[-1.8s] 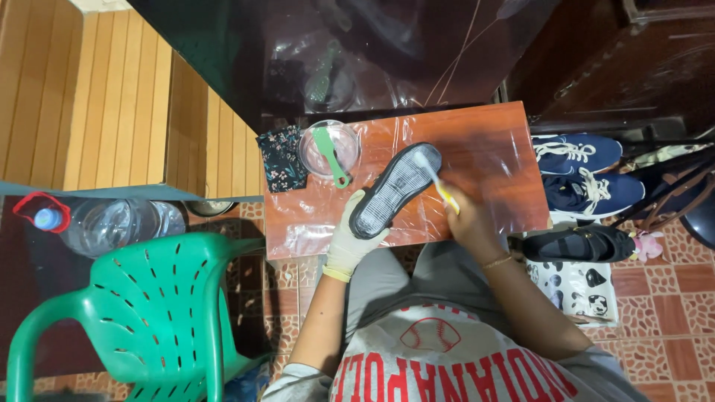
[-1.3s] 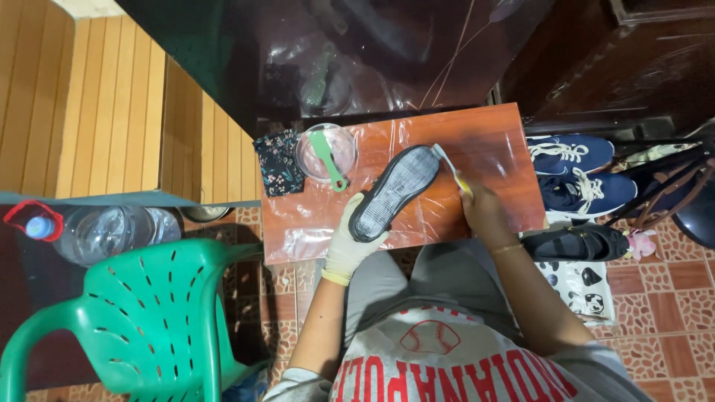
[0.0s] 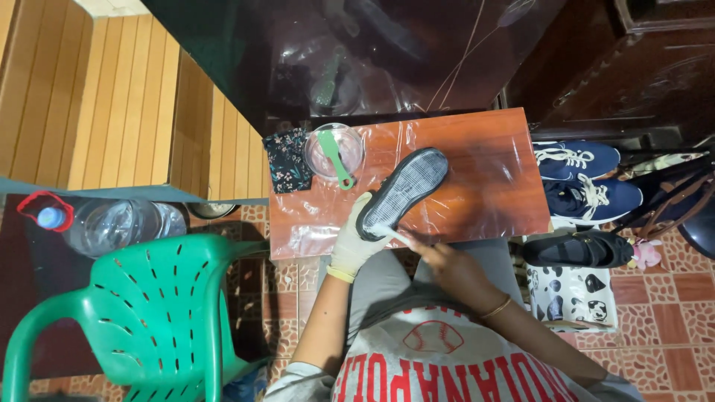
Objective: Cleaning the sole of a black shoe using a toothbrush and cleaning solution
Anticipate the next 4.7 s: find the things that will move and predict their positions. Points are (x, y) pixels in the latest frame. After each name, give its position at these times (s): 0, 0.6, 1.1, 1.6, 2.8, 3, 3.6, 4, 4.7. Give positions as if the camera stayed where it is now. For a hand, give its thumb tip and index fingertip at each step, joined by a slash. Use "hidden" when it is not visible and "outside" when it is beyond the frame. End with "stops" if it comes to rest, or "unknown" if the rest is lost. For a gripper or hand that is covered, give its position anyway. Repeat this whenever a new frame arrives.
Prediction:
yellow and white toothbrush: (407, 240) (401, 248) (396, 234) (458, 183) (429, 217) (455, 174) (446, 201) (408, 226) (394, 244)
right hand: (431, 263)/(412, 248) (425, 267)/(409, 254) (401, 251)/(389, 234) (456, 199)/(463, 194) (438, 237)/(428, 219) (458, 190)/(456, 175) (454, 224)/(450, 204) (409, 241)/(403, 218) (403, 259)/(393, 244)

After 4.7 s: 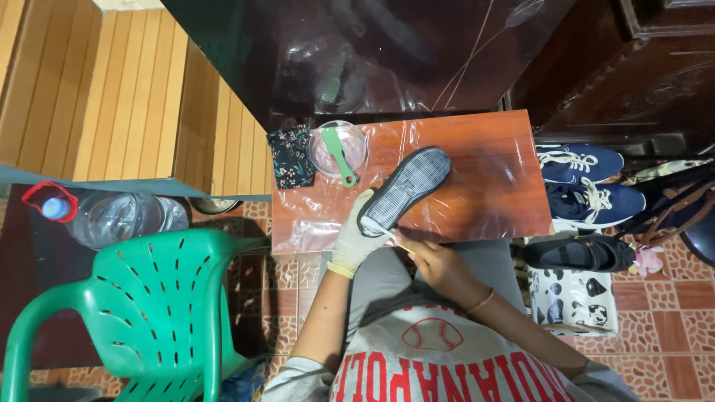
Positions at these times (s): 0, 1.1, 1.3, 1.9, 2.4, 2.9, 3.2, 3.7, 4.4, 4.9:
black buckle-strap shoe: (403, 191) (405, 191) (405, 191) (405, 190) (404, 191) (403, 189) (402, 188) (418, 197) (408, 187) (397, 196)
yellow and white toothbrush: (400, 242) (424, 223) (402, 238) (448, 207) (443, 214) (433, 204) (463, 168) (516, 200) (481, 207) (381, 149)
left hand: (395, 236)/(367, 192) (394, 235)/(366, 190) (392, 238)/(365, 190) (395, 236)/(367, 190) (395, 233)/(367, 190) (396, 232)/(367, 187) (394, 232)/(367, 187) (405, 237)/(392, 197) (386, 225)/(386, 203) (385, 227)/(379, 204)
right hand: (408, 257)/(398, 242) (436, 243)/(426, 228) (420, 256)/(406, 242) (449, 231)/(446, 209) (443, 234)/(439, 214) (435, 218)/(427, 197) (463, 180)/(464, 172) (517, 217)/(519, 197) (481, 232)/(483, 216) (404, 152)/(398, 152)

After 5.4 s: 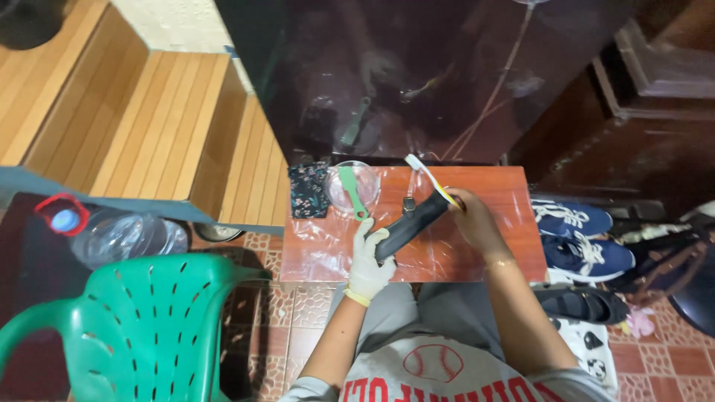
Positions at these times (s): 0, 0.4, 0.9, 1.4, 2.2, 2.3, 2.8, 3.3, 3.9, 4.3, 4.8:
yellow and white toothbrush: (438, 186) (484, 233) (488, 233) (489, 233) (475, 233) (466, 240) (474, 228) (480, 222) (483, 223) (465, 233) (454, 242)
right hand: (446, 206)/(441, 190) (488, 259)/(496, 247) (493, 253)/(492, 233) (490, 251)/(493, 235) (478, 253)/(479, 235) (469, 258)/(466, 240) (475, 249)/(478, 232) (482, 245)/(486, 231) (487, 242)/(486, 227) (467, 250)/(467, 235) (462, 261)/(457, 242)

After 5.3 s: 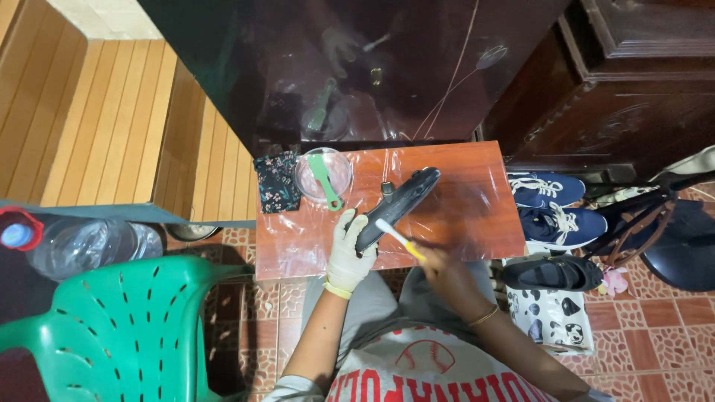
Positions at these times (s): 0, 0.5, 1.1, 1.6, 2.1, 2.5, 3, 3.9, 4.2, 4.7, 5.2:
black buckle-strap shoe: (395, 208) (397, 210) (393, 209) (383, 217) (388, 213) (396, 207) (396, 207) (391, 216) (409, 223) (408, 221) (414, 223)
yellow and white toothbrush: (407, 243) (399, 251) (424, 207) (357, 178) (378, 185) (399, 260) (404, 241) (430, 244) (461, 238) (448, 251) (456, 251)
left hand: (372, 244)/(363, 216) (372, 244)/(364, 217) (375, 244)/(353, 213) (375, 246)/(354, 214) (375, 241)/(352, 212) (375, 246)/(350, 212) (376, 244)/(346, 211) (402, 231)/(368, 206) (432, 241)/(407, 187) (426, 233)/(403, 200) (429, 234)/(405, 192)
right hand: (415, 264)/(408, 246) (406, 268)/(398, 252) (426, 227)/(432, 211) (378, 186)/(373, 187) (388, 199)/(381, 183) (413, 277)/(404, 261) (421, 264)/(409, 243) (446, 266)/(438, 246) (474, 260)/(468, 241) (475, 275)/(462, 251) (493, 272)/(468, 252)

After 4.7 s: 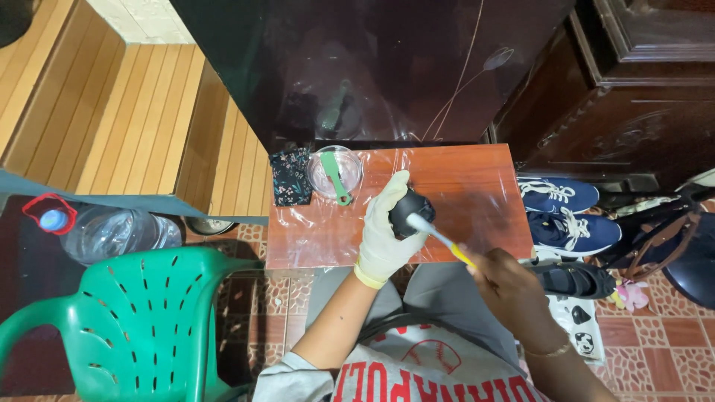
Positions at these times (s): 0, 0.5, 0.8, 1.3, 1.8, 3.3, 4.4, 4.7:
black buckle-strap shoe: (410, 212) (417, 215) (413, 213) (405, 214) (387, 195) (414, 207) stops
yellow and white toothbrush: (451, 246) (458, 245) (449, 248) (459, 223) (457, 221) (408, 247) (464, 199) (431, 222)
left hand: (428, 225)/(406, 192) (431, 226)/(408, 185) (438, 228)/(399, 183) (428, 233)/(409, 190) (390, 197)/(369, 172) (391, 229)/(369, 218) (399, 230)/(381, 214) (398, 231)/(379, 215)
right hand: (478, 270)/(465, 247) (494, 266)/(469, 245) (485, 275)/(466, 253) (485, 246)/(474, 236) (468, 243)/(465, 222) (420, 269)/(412, 250) (471, 218)/(471, 205) (444, 241)/(438, 228)

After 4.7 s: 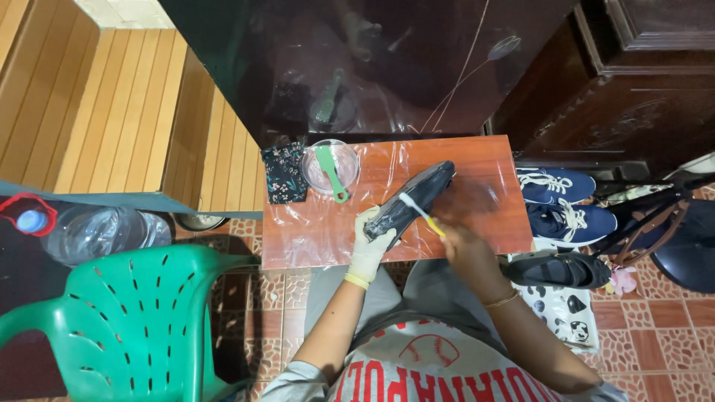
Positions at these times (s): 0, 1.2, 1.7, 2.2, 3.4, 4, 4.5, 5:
black buckle-strap shoe: (410, 201) (390, 208) (390, 205) (389, 205) (391, 208) (398, 208) (403, 207) (403, 212)
yellow and white toothbrush: (428, 219) (359, 170) (454, 185) (442, 201) (440, 203) (408, 229) (402, 233) (420, 225)
left hand: (394, 228)/(374, 212) (384, 221)/(366, 208) (358, 217)/(353, 215) (358, 220)/(352, 218) (359, 221)/(352, 222) (372, 228)/(360, 221) (375, 226)/(365, 214) (382, 237)/(374, 211)
right hand: (441, 238)/(434, 225) (375, 176)/(371, 175) (465, 206)/(462, 189) (453, 224)/(452, 219) (447, 221)/(450, 214) (425, 252)/(417, 239) (413, 251)/(403, 236) (429, 244)/(422, 229)

